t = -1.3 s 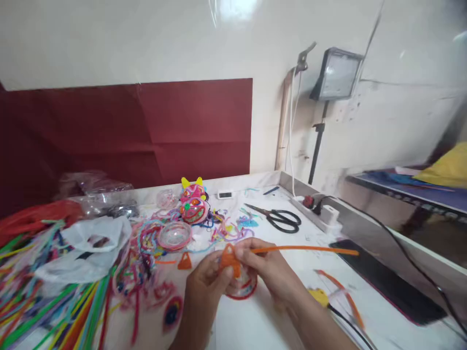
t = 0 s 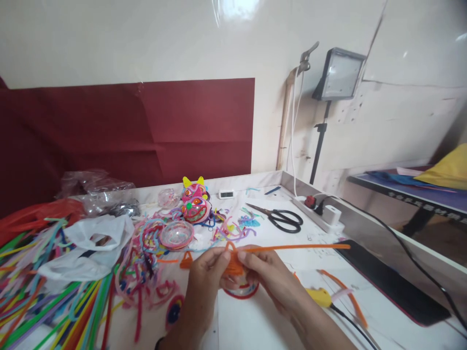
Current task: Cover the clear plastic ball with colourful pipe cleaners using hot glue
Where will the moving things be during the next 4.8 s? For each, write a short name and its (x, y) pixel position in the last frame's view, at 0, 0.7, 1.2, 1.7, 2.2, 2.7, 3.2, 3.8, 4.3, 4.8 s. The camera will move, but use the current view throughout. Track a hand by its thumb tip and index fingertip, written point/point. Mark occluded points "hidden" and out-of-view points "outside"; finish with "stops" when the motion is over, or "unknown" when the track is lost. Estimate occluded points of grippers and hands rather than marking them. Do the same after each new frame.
orange pipe cleaner folded into a triangle: (233, 262) (240, 269) (237, 269) (235, 268) (235, 262) (232, 261) (233, 262) (234, 272) stops
left hand: (233, 250)/(231, 252) (239, 257)/(239, 258) (237, 254)/(239, 253) (234, 254)/(234, 258) (243, 259)/(236, 259) (238, 259)/(233, 262) (236, 265)/(235, 268) (239, 266)/(235, 271) (244, 266)/(233, 273) (242, 273)/(236, 277)
right hand: (237, 253)/(238, 268) (240, 245)/(241, 259) (238, 245)/(240, 255) (236, 246)/(239, 258) (239, 255)/(240, 264) (244, 259)/(245, 267) (246, 264)/(248, 267) (238, 276)/(241, 266) (233, 276)/(238, 271) (234, 273)/(241, 275)

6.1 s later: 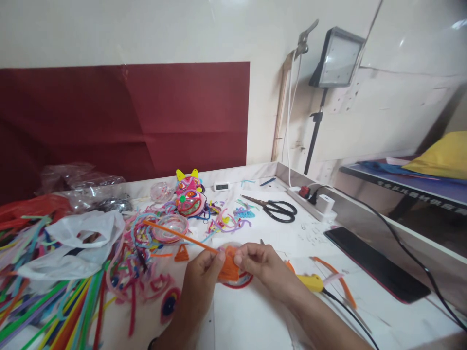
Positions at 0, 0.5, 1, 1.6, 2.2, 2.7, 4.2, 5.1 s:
orange pipe cleaner folded into a triangle: (229, 265) (229, 265) (228, 266) (230, 269) (232, 281) (225, 258) (222, 262) (222, 262)
left hand: (226, 253)/(226, 264) (223, 247)/(219, 269) (223, 251)/(221, 267) (224, 251)/(222, 271) (233, 260)/(222, 268) (222, 262)/(222, 254) (219, 249)/(218, 251) (225, 254)/(226, 253)
right hand: (231, 261)/(237, 266) (230, 257)/(238, 265) (231, 258)/(236, 270) (229, 262)/(235, 269) (229, 274)/(236, 282) (223, 256)/(225, 267) (226, 248)/(226, 250) (227, 250)/(226, 255)

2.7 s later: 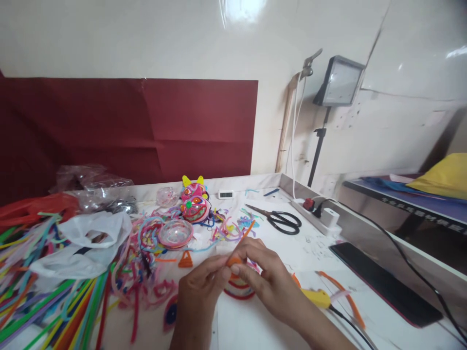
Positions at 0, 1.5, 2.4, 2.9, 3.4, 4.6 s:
orange pipe cleaner folded into a triangle: (234, 264) (230, 268) (230, 269) (229, 271) (229, 270) (235, 277)
left hand: (230, 268)/(231, 261) (227, 256)/(226, 257) (233, 261)/(233, 260) (231, 261)/(232, 263) (227, 264)/(230, 268) (239, 270)/(231, 277)
right hand: (233, 262)/(234, 273) (235, 254)/(233, 257) (236, 257)/(233, 262) (235, 257)/(231, 262) (233, 260)/(230, 270) (240, 267)/(236, 280)

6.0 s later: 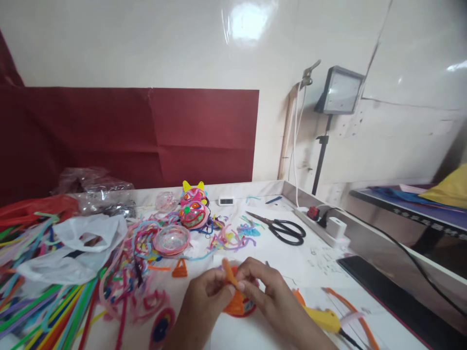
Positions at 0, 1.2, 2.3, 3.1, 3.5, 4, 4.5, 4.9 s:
orange pipe cleaner folded into a triangle: (235, 299) (239, 309) (233, 303) (237, 300) (239, 300) (239, 298) (239, 310) (238, 298)
left hand: (236, 286)/(234, 288) (237, 295)/(232, 303) (231, 275)/(218, 299) (233, 276)/(224, 298) (235, 280)/(229, 293) (233, 275)/(225, 299) (239, 288)/(232, 297) (230, 281)/(235, 286)
right hand: (236, 280)/(237, 291) (235, 304)/(242, 297) (234, 308)/(242, 288) (231, 289)/(239, 285) (234, 282)/(239, 290) (236, 279)/(237, 288) (237, 293)/(240, 301) (238, 285)/(241, 294)

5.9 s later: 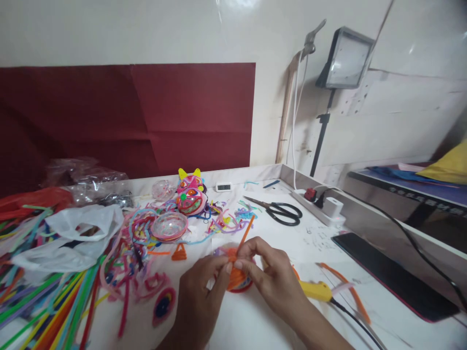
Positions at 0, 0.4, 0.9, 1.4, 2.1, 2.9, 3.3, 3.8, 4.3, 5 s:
orange pipe cleaner folded into a triangle: (235, 275) (231, 270) (236, 274) (231, 269) (230, 272) (229, 272) (230, 269) (231, 268) (229, 274) (219, 263)
left hand: (228, 264)/(233, 268) (222, 257)/(228, 260) (233, 262)/(233, 265) (235, 261)/(231, 263) (231, 259)/(230, 262) (228, 257)/(229, 262) (217, 250)/(228, 253) (214, 246)/(227, 260) (228, 258)/(229, 264) (221, 250)/(218, 258)
right hand: (236, 259)/(240, 265) (231, 255)/(236, 266) (235, 255)/(239, 251) (233, 258)/(231, 252) (226, 261)/(230, 261) (229, 257)/(230, 261) (231, 256)/(233, 261) (233, 250)/(236, 265) (226, 254)/(230, 264) (311, 304)/(299, 308)

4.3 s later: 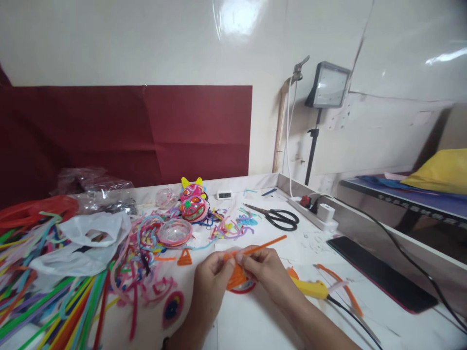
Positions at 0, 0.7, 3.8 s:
orange pipe cleaner folded into a triangle: (236, 273) (226, 264) (253, 286)
black-handled scissors: (271, 215) (271, 215) (297, 304)
left hand: (234, 258)/(235, 265) (227, 251)/(224, 259) (252, 270)/(246, 269)
right hand: (232, 254)/(235, 265) (311, 301)/(300, 306) (321, 349)/(297, 297)

